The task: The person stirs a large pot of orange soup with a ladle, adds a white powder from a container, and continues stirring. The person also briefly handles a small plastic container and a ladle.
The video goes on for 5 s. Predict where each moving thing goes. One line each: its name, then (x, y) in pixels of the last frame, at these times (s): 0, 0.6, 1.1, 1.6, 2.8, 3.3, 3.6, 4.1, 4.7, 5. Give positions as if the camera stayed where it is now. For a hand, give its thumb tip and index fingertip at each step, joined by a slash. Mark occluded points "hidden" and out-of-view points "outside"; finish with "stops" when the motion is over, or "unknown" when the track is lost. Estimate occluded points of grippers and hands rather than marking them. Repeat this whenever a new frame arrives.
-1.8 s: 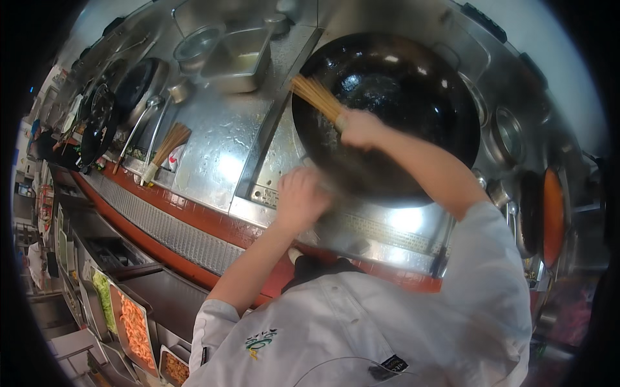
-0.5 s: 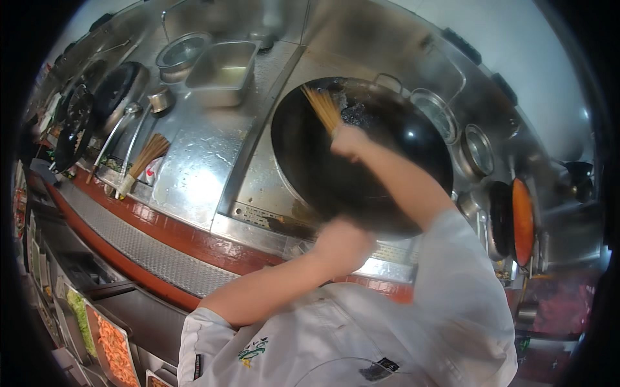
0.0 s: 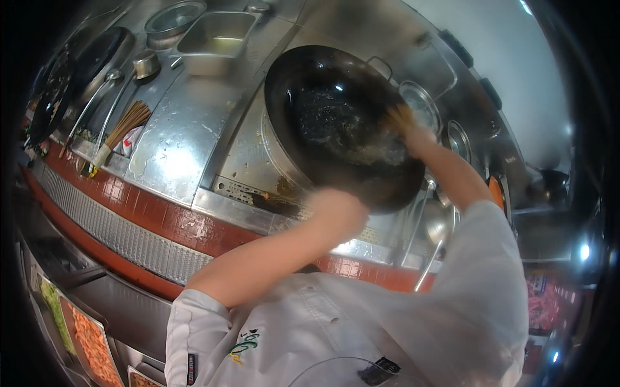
large black wok: (344, 130) (342, 127) (339, 126) (353, 110) (358, 119) (350, 122) (343, 113) (339, 112) (338, 118) (337, 124)
bamboo wok brush: (402, 124) (405, 127) (365, 138) (323, 152) (355, 177) (416, 126) (357, 169) (320, 125) (324, 135) (415, 174)
left hand: (359, 218)/(350, 218) (368, 221)/(353, 223) (368, 224)/(354, 223) (320, 194)/(316, 188) (312, 184)/(303, 178) (354, 209)/(340, 207) (350, 205)/(341, 205) (364, 212)/(352, 213) (357, 215)/(353, 216) (356, 214)/(354, 214)
right hand: (413, 150)/(411, 131) (425, 158)/(418, 133) (402, 169)/(391, 149) (362, 186)/(344, 154) (392, 202)/(375, 179) (428, 154)/(426, 141) (391, 183)/(385, 173) (347, 161)/(341, 134) (350, 172)/(345, 144) (450, 194)/(431, 174)

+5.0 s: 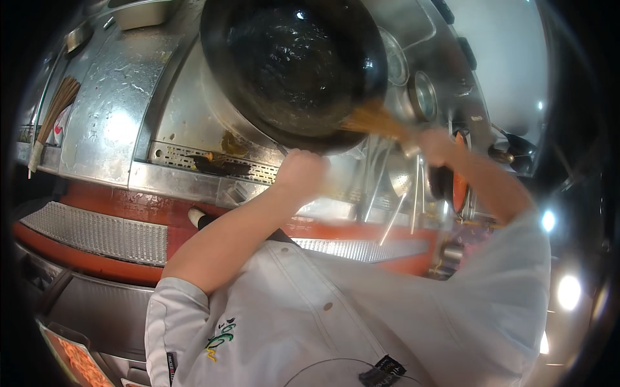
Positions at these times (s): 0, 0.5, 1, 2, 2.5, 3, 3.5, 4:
large black wok: (294, 66) (296, 63) (301, 66) (304, 64) (303, 62) (304, 63) (309, 45) (308, 45)
bamboo wok brush: (384, 126) (294, 93) (296, 93) (268, 55) outside (351, 87) (289, 102) (245, 50)
left hand: (317, 173)/(314, 173) (318, 173)/(311, 174) (322, 175)/(305, 175) (319, 177)/(301, 176) (312, 175)/(301, 178) (329, 179)/(308, 177) (255, 127)/(243, 117) (244, 116)/(241, 116)
right hand: (423, 151)/(401, 126) (339, 124)/(324, 97) (339, 122)/(324, 94) (308, 95)/(300, 63) (290, 34)/(291, 9) (379, 121)/(367, 96) (339, 134)/(317, 105) (268, 102)/(269, 80)

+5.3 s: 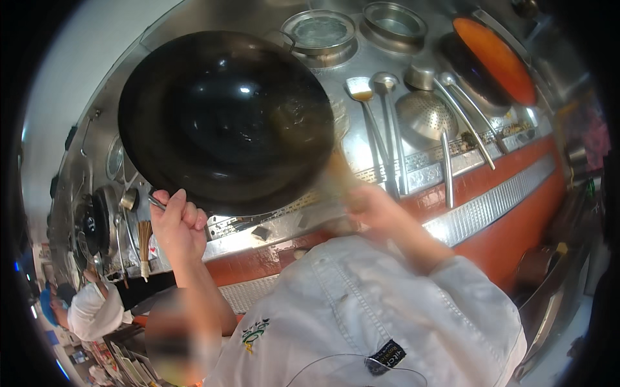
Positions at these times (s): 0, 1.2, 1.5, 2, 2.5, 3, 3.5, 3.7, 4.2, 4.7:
large black wok: (226, 123) (249, 137) (239, 142) (261, 106) (272, 95) stops
bamboo wok brush: (338, 169) (352, 157) (347, 161) (346, 144) stops
long-handled steel water dipper: (448, 104) (448, 104) (448, 104) (450, 101) (446, 88) (427, 40) (447, 49) (449, 55) (450, 67) (449, 85)
steel wok spatula: (372, 126) (372, 126) (372, 126) (372, 126) (372, 126) (371, 115) (383, 96) (385, 101) (387, 103) (381, 108)
steel cooking ladle: (392, 121) (392, 121) (392, 121) (392, 121) (392, 121) (390, 111) (402, 88) (402, 89) (397, 91) (397, 99)
left hand: (181, 191)/(166, 198) (178, 205)/(175, 219) (193, 215)/(194, 230) (242, 199)/(248, 197) (401, 177)/(381, 159) (389, 181)/(380, 172) (390, 140)/(381, 136) (393, 139)/(380, 134) (384, 134)/(379, 127) (378, 121)/(376, 120)
right hand: (348, 193)/(343, 185) (351, 193)/(362, 166) (363, 188)/(372, 174) (478, 159)/(484, 148) (474, 150)/(473, 139) (438, 66)/(438, 58) (471, 79)/(463, 69) (477, 91)/(466, 80) (492, 114)/(475, 95) (500, 134)/(483, 114)

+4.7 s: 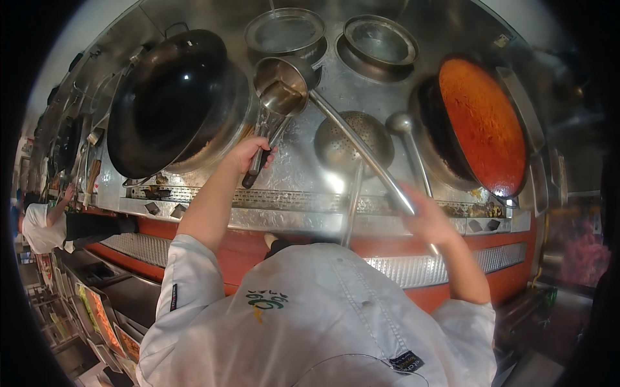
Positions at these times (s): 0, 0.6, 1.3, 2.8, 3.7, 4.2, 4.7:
long-handled steel water dipper: (344, 131) (411, 66) (407, 85) (447, 136) (407, 70) (402, 74) (396, 97)
steel wok spatula: (263, 135) (300, 142) (302, 175) stops
steel cooking ladle: (278, 131) (298, 138) (292, 138) (291, 157) stops
perforated steel skimmer: (355, 148) (355, 148) (355, 148) (355, 121) (307, 53) (304, 75) (350, 89)
left hand: (268, 146)/(272, 144) (301, 202)/(291, 191) (309, 207)/(311, 198) (328, 176)/(325, 173) (270, 167)/(276, 161) (276, 143)/(283, 141) (318, 117)/(327, 124)
right hand: (407, 218)/(394, 182) (416, 124)/(425, 101) (422, 121)/(417, 114) (434, 244)/(449, 214) (402, 118)/(413, 103) (413, 106)/(411, 104) (407, 151)/(405, 136)

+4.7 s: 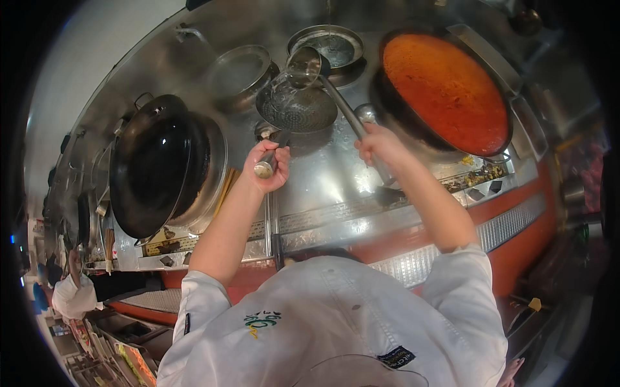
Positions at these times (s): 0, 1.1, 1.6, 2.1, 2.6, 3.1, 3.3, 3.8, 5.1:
bamboo wok brush: (229, 186) (229, 186) (229, 186) (229, 186) (229, 186) (229, 186) (229, 186) (229, 186) (205, 215)
long-handled steel water dipper: (337, 100) (375, 118) (374, 133) (358, 73) (332, 69) (330, 132) (329, 148) (350, 163) (251, 85)
perforated steel skimmer: (294, 108) (283, 89) (318, 140) (313, 144) stops
left hand: (274, 144)/(284, 147) (279, 171)/(271, 159) (330, 205)/(313, 194) (314, 214)/(303, 205) (246, 310)/(246, 309) (234, 285)/(233, 287) (232, 279)/(231, 280) (235, 293)/(232, 290) (218, 259)/(213, 259)
right hand: (361, 146)/(357, 133) (396, 217)/(403, 183) (388, 234)/(398, 202) (370, 125)/(377, 102) (347, 83)/(353, 84) (361, 173)/(344, 159) (356, 196)/(340, 177) (363, 228)/(346, 196) (262, 96)/(263, 96)

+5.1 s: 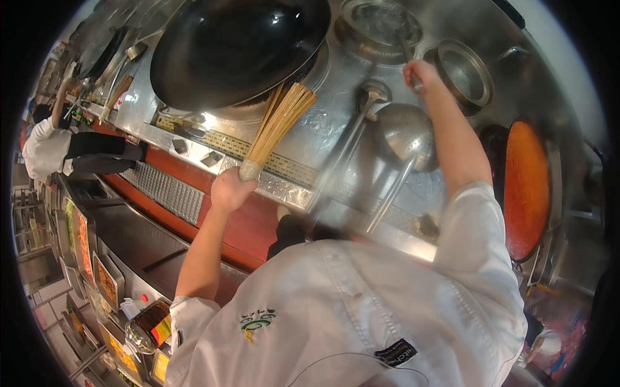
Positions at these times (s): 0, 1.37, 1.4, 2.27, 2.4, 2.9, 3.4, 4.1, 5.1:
bamboo wok brush: (274, 130) (306, 134) (306, 135) (306, 149) stops
long-handled steel water dipper: (405, 50) (416, 152) (420, 145) (378, 8) outside (400, 43) (400, 38) (309, 41) (382, 33)
left hand: (253, 183)/(243, 178) (298, 170)/(291, 150) (298, 172)/(292, 153) (232, 258)/(228, 261) (243, 280)/(240, 285) (217, 229)/(215, 229) (192, 119)/(189, 108) (270, 57)/(271, 60) (184, 105)/(183, 101)
right hand: (406, 67)/(407, 68) (432, 273)/(445, 233) (436, 269)/(449, 229) outside outside (405, 72)/(406, 68) (423, 67)/(419, 61) (340, 188)/(357, 117) (384, 50)/(388, 53)

